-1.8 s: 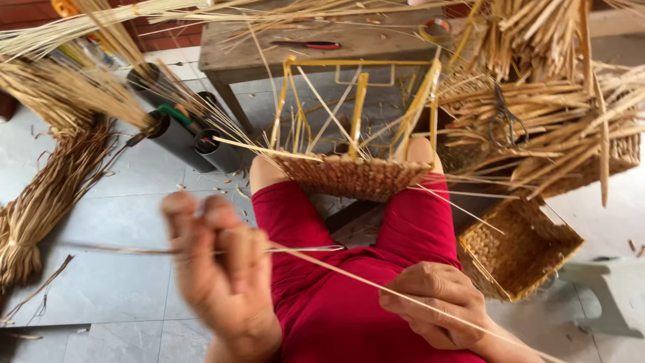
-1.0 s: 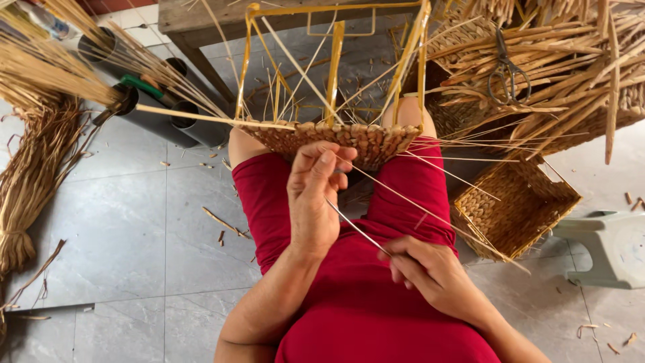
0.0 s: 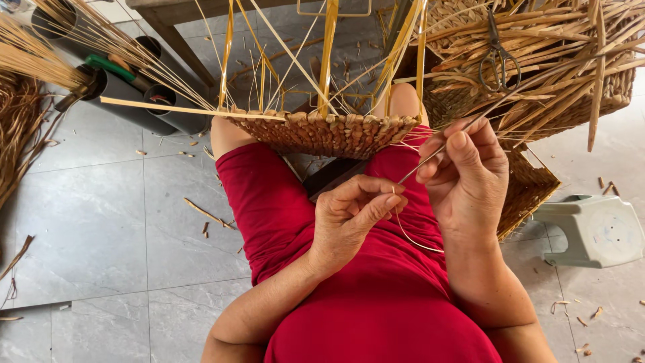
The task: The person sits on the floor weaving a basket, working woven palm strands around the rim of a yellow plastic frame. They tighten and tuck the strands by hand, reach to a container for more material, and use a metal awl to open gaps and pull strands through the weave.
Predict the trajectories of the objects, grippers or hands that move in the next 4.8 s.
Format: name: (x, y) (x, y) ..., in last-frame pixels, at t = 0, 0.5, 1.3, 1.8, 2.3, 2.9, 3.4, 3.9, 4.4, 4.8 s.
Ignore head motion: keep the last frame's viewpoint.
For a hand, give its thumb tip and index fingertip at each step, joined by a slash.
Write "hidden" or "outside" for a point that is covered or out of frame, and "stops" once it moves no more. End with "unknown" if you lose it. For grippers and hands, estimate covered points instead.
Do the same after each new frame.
long curved metal weaving needle: (478, 118) (490, 112) (498, 133) (475, 130) (467, 143) (466, 124) (421, 159) (444, 156) (431, 153) (432, 148)
thin pale weaving strand: (411, 241) (408, 236) (403, 237) (404, 214) (398, 224) (405, 222) (427, 221) (558, 241) (574, 244) (577, 237)
left hand: (389, 200)/(394, 190) (391, 199)/(389, 190) (366, 194)/(374, 188) (343, 184)/(346, 167) (380, 211)/(377, 212) (370, 207)/(373, 207) (424, 224)/(424, 211) (387, 143)/(393, 115) (384, 136)/(385, 118) (377, 136)/(385, 118)
right hand: (460, 136)/(458, 134) (445, 143)/(446, 147) (425, 167)/(425, 164) (418, 168)/(419, 165) (411, 171)/(413, 170) (413, 175)/(413, 158) (433, 189)/(434, 165) (484, 201)/(477, 174) (479, 204)/(470, 173) (485, 199)/(472, 169)

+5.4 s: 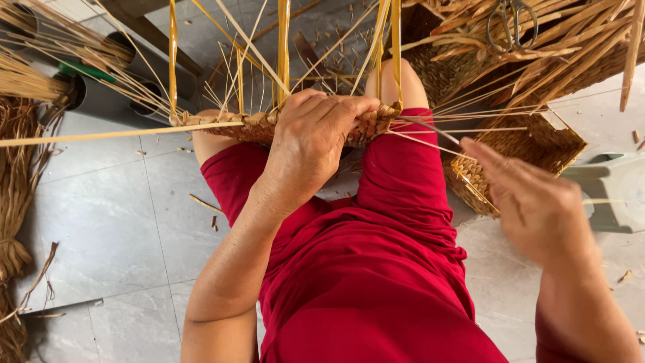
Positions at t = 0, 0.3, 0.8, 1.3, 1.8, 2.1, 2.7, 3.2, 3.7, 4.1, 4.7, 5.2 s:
partly woven basket on a yellow frame: (283, 116) (283, 118) (285, 116) (289, 117) (289, 117) (290, 119) (281, 121) (275, 122) (262, 121) (263, 121) (277, 122) (284, 123)
long curved metal weaving needle: (423, 124) (422, 122) (423, 115) (420, 115) (416, 114) (398, 120) (384, 124) (369, 130) (359, 134) (333, 127) (314, 126) (314, 124)
thin pale weaving strand: (600, 202) (601, 163) (539, 135) (494, 114) (491, 111) (489, 119) (501, 131) (516, 141) (467, 176) (440, 168) (433, 142) (421, 138)
left hand: (354, 116)/(370, 106) (350, 118)/(373, 103) (359, 119)/(367, 91) (363, 123)/(363, 112) (365, 118)/(362, 111) (363, 129)/(361, 116) (349, 127)/(334, 125) (340, 133)/(325, 128) (318, 132)/(299, 130) (313, 127)/(297, 127) (305, 129)/(298, 135) (317, 120)/(307, 121)
right hand: (491, 171)/(473, 145) (488, 158)/(465, 133) (499, 151)/(475, 132) (491, 148)/(465, 128) (477, 140)/(456, 121) (465, 147)/(439, 125) (443, 148)/(426, 131) (450, 154)/(436, 147) (485, 178)/(461, 161) (451, 163)/(446, 162) (445, 143)/(447, 148) (433, 134)/(433, 128)

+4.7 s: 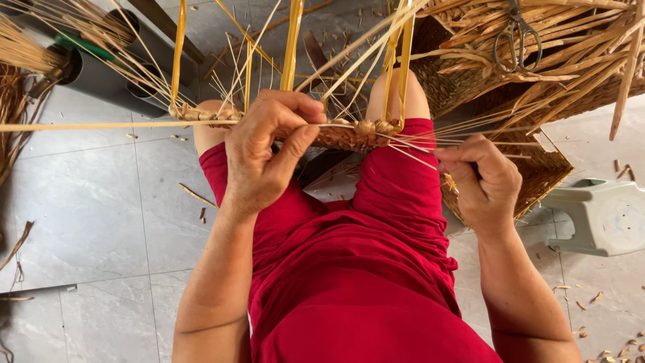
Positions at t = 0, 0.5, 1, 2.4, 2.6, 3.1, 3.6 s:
long curved metal weaving needle: (322, 125) (323, 123) (312, 125) (278, 123) (268, 116) (256, 110) (267, 116)
thin pale weaving strand: (435, 152) (423, 147) (423, 153) (428, 221) (434, 224) (414, 200) (426, 212)
left hand: (314, 126)/(305, 132) (326, 119)/(316, 119) (257, 121)/(258, 114) (204, 123)/(235, 110) (189, 115)/(225, 111) (181, 103)/(211, 90) (251, 111)/(271, 109)
right hand: (447, 154)/(448, 159) (436, 144)/(436, 138) (437, 156)/(437, 145) (402, 150)/(406, 122) (397, 145)/(402, 118) (395, 153)/(403, 126) (402, 158)/(415, 128)

